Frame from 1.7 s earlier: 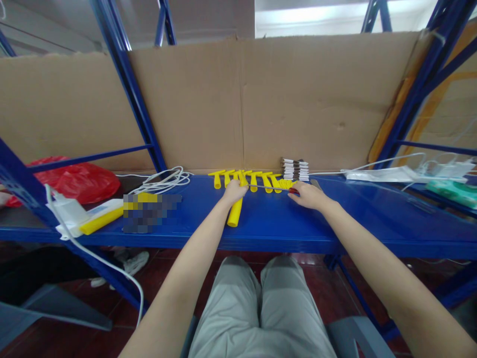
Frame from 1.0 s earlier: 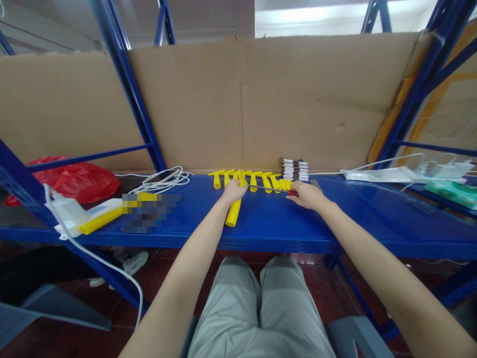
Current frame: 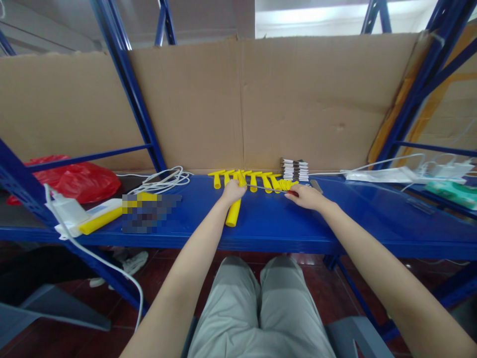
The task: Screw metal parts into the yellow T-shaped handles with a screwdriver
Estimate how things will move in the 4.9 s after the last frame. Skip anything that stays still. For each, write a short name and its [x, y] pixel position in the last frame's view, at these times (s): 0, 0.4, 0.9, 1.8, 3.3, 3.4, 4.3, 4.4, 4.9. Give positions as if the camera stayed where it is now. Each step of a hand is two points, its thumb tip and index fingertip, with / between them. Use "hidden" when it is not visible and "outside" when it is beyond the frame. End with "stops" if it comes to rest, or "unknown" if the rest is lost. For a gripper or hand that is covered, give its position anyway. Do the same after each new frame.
left hand: [244, 187]/[246, 191] [244, 188]/[245, 191] [246, 188]/[245, 191] [245, 188]/[245, 191] [249, 190]/[249, 193] stops
right hand: [286, 194]/[289, 196] [289, 195]/[292, 192] [290, 195]/[294, 193] [287, 201]/[290, 201] [263, 188]/[264, 187] [260, 187]/[260, 186] [260, 185]/[258, 188] [260, 185]/[259, 188] [273, 176]/[271, 179]

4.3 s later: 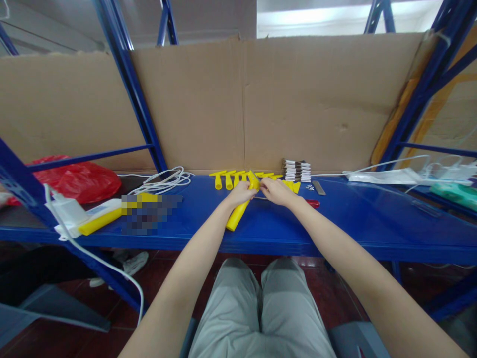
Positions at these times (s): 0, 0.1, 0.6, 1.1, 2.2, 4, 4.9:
yellow T-shaped handle: [241, 205] [242, 205] [241, 205] [240, 204] [241, 205] [292, 192] hidden
left hand: [254, 193]/[253, 196] [255, 193]/[253, 197] [252, 192]/[251, 195] [251, 192]/[250, 195] [252, 192]/[251, 195] [300, 177]/[307, 176] unknown
right hand: [261, 186]/[260, 189] [262, 186]/[260, 189] [274, 177]/[273, 180] unknown

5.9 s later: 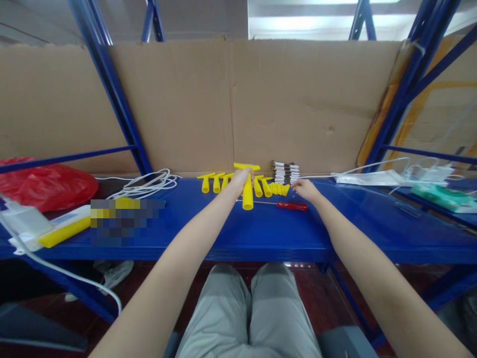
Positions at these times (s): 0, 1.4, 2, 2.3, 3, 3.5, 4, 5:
yellow T-shaped handle: [247, 186] [225, 193] stops
left hand: [252, 169]/[252, 168] [226, 172]/[228, 173] stops
right hand: [296, 189]/[289, 189] [288, 189]/[289, 187] [280, 185]/[283, 182] [279, 185]/[282, 184] [279, 189]/[280, 191] [272, 187]/[277, 189] [271, 188]/[275, 188] [275, 184]/[274, 188]

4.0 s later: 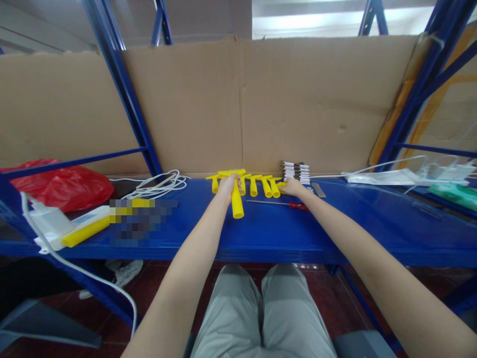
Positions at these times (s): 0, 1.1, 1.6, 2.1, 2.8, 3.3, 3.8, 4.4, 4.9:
red-handled screwdriver: [283, 204] [283, 204] [283, 204] [283, 204] [283, 204] [283, 204] [284, 205] [284, 194] [284, 187]
left hand: [237, 175]/[239, 175] [238, 175]/[238, 176] [239, 176]/[239, 177] [239, 176]/[240, 177] [244, 178]/[246, 178] [247, 186]/[250, 182] [246, 185]/[244, 181] stops
right hand: [280, 188]/[284, 188] [284, 184]/[283, 188] [309, 195]/[307, 197] [301, 194]/[303, 197] [299, 188]/[299, 190] [300, 182]/[299, 186] [289, 206]/[296, 206] [293, 203]/[297, 198] [292, 194]/[296, 190]

